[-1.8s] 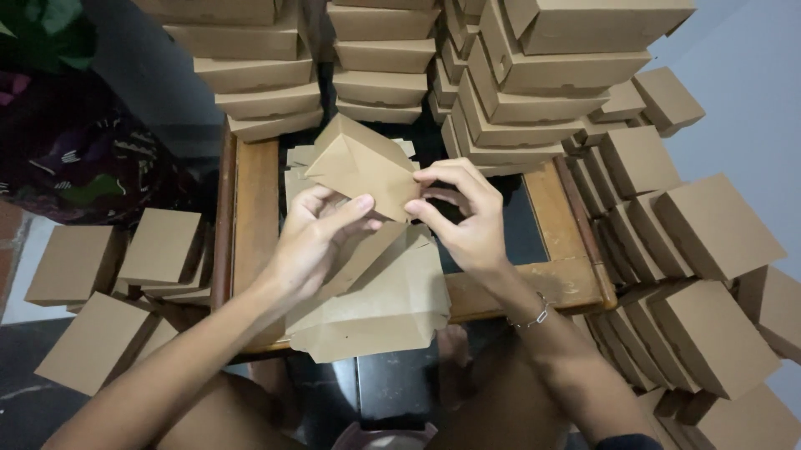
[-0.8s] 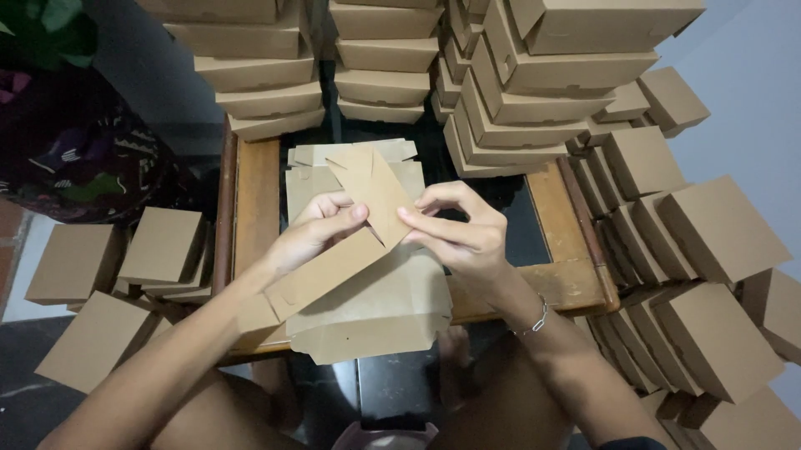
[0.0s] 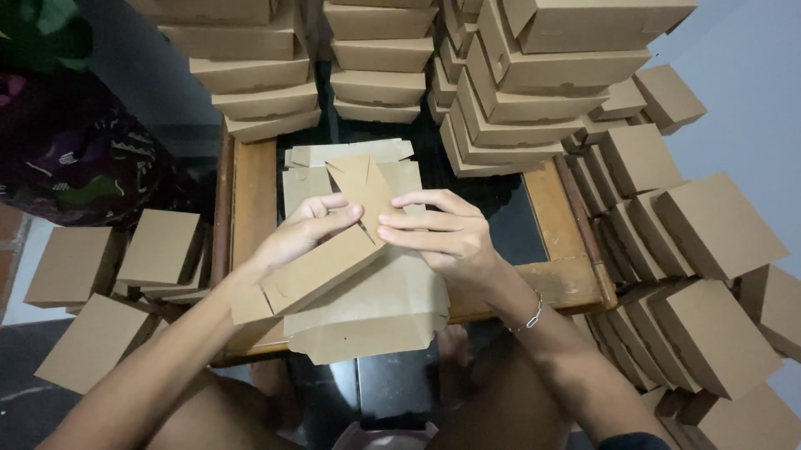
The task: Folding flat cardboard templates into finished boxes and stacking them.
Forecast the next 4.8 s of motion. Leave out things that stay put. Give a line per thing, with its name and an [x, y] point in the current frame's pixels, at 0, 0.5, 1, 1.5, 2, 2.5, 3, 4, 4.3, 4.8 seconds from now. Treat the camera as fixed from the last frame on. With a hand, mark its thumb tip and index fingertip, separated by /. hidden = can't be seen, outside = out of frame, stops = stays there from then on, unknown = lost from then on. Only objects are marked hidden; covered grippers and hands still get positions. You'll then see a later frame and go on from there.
brown cardboard clamshell box: [350, 235] [353, 228] [367, 247] [381, 255] [418, 246] [403, 270] [398, 264] [378, 229] [377, 233] [382, 229]
left hand: [361, 208]/[369, 215] [358, 196]/[371, 193] [384, 223]/[399, 253] [381, 242]/[393, 235] [356, 225]/[339, 133] [340, 219]/[373, 161] [331, 227]/[364, 167] [339, 188]/[335, 148] [372, 205]/[352, 152] [385, 219]/[373, 179]
right hand: [393, 221]/[381, 237] [377, 264]/[377, 205] [383, 232]/[387, 177] [384, 241]/[389, 173] [448, 161]/[422, 135] [422, 171]/[390, 200] [402, 185]/[404, 195] [421, 198]/[411, 199] [404, 220]/[393, 229] [410, 211]/[402, 237]

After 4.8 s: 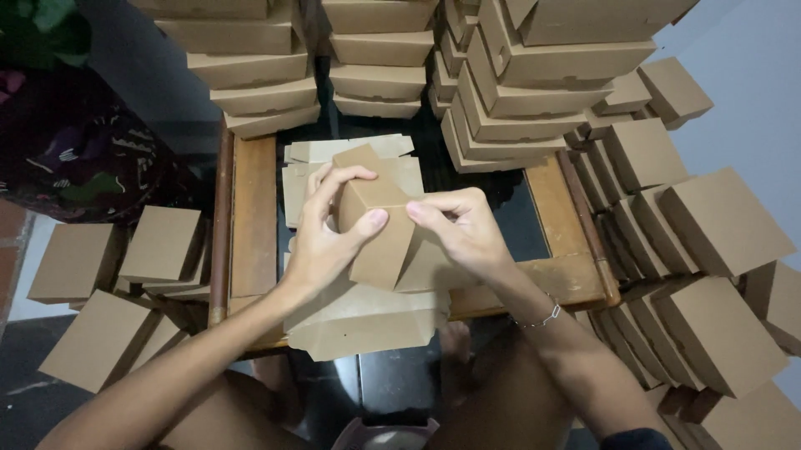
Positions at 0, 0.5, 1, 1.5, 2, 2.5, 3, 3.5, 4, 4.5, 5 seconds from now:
brown cardboard clamshell box: [386, 225] [335, 200] [332, 180] [359, 203] [334, 200] [340, 193] [341, 197] [342, 195] [338, 197] [332, 202] [331, 206]
left hand: [388, 215]/[375, 174] [224, 203]/[235, 121] [320, 242]/[231, 157] [369, 213]/[352, 210] [374, 215]/[362, 242] [371, 215]/[368, 210] [378, 214]/[381, 218] [382, 215]/[388, 219] [376, 218]/[383, 218] [376, 223]/[380, 210] [376, 232]/[379, 208]
right hand: [413, 206]/[406, 233] [468, 153]/[446, 165] [433, 194]/[440, 140] [411, 212]/[406, 185] [370, 241]/[382, 220] [399, 209]/[400, 204] [411, 205]/[408, 201] [404, 212]/[404, 206] [393, 217]/[395, 204] [397, 217]/[396, 212] [395, 222]/[390, 221]

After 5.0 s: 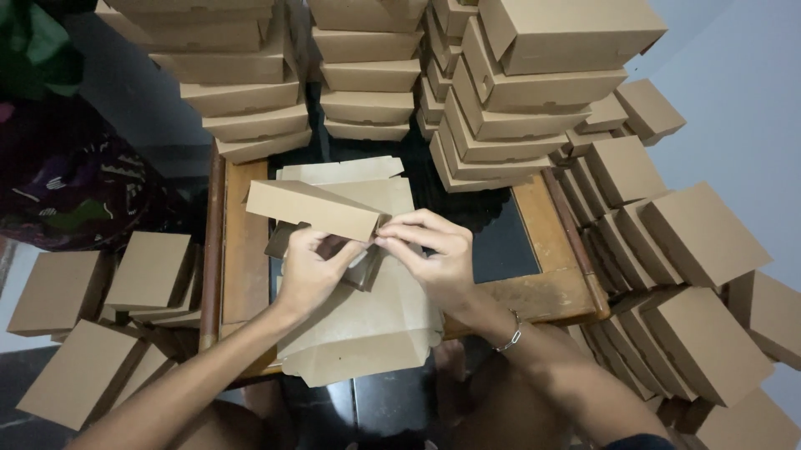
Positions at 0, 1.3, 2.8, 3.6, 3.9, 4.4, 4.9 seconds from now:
brown cardboard clamshell box: [320, 222] [337, 207] [368, 280] [376, 282] [302, 208] [316, 203] [343, 204]
left hand: [365, 246]/[368, 223] [383, 237]/[388, 254] [312, 198]/[351, 204] [324, 225]/[357, 191] [276, 260]/[202, 127] [387, 273]/[301, 234] [355, 327]/[361, 271]
right hand: [382, 236]/[377, 235] [380, 229]/[390, 231] [391, 204]/[384, 205] [381, 218]/[384, 212] [417, 180]/[408, 170] [384, 238]/[370, 261] [412, 218]/[413, 234]

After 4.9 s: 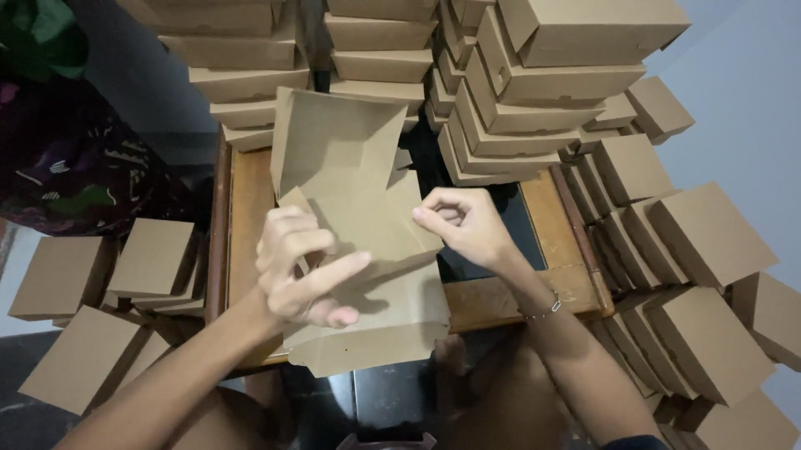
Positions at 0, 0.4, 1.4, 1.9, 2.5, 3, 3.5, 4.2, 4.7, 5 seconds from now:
brown cardboard clamshell box: [350, 194] [361, 227] [328, 234] [326, 224] [330, 206] [332, 206] [330, 205] [330, 204] [326, 206] [322, 212]
left hand: [361, 320]/[368, 263] [397, 319]/[394, 274] [413, 252]/[413, 244] [394, 232]/[396, 226] [398, 225]/[399, 214] [396, 222]/[397, 210] [395, 218]/[396, 210] [394, 221]/[398, 213] [394, 222]/[399, 207] [388, 218]/[392, 202]
right hand: [420, 210]/[420, 226] [421, 219]/[420, 220] [410, 221]/[405, 215] [400, 217]/[397, 217] [404, 203]/[399, 208] [406, 201]/[401, 209] [402, 204]/[399, 206] [405, 210]/[400, 205] [406, 197]/[400, 198] [399, 198]/[391, 197]

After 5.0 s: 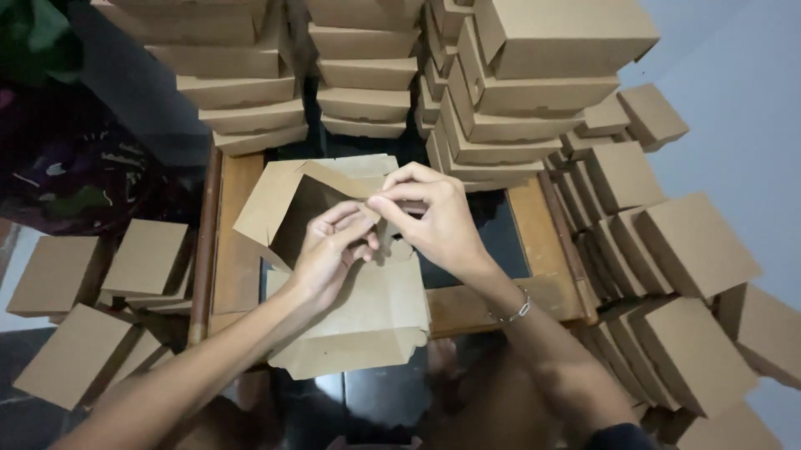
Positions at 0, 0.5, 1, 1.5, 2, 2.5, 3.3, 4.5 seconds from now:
right hand: [379, 200]/[371, 199] [385, 196]/[382, 192] [375, 200]/[371, 195] [377, 203]/[373, 200] [376, 207]/[372, 205] [372, 212]/[377, 214] [383, 209]/[378, 208] [372, 218]/[364, 218]

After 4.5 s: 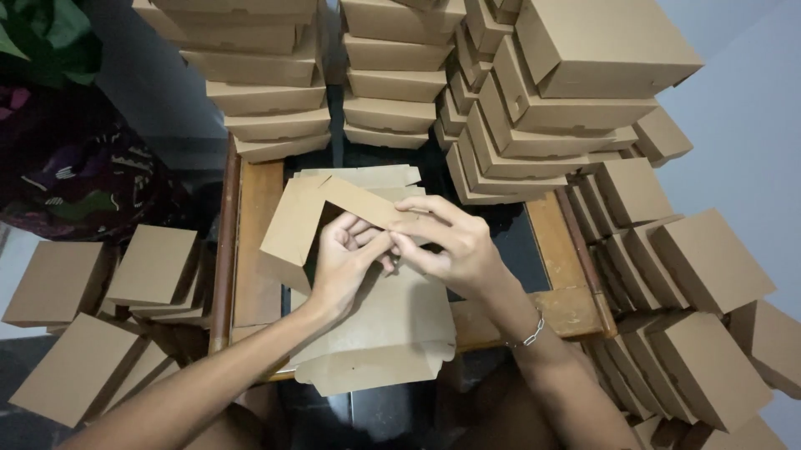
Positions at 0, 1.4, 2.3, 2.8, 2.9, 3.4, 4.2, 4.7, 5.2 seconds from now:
brown cardboard clamshell box: [323, 228] [324, 222] [317, 226] [314, 226] [314, 226] [313, 226] [350, 204] [342, 215] [348, 237]
left hand: [398, 232]/[393, 215] [385, 220]/[392, 234] [399, 215]/[394, 227] [382, 217]/[385, 227] [389, 215]/[391, 225] [375, 214]/[381, 235] [400, 296]/[401, 257] [299, 331]/[279, 194] [328, 289]/[319, 168]
right hand: [398, 229]/[391, 229] [387, 244]/[394, 212] [381, 249]/[391, 207] [385, 247]/[390, 209] [385, 246]/[390, 208] [385, 249]/[388, 215] [423, 195]/[439, 158] [431, 181]/[430, 172] [418, 190]/[399, 185]

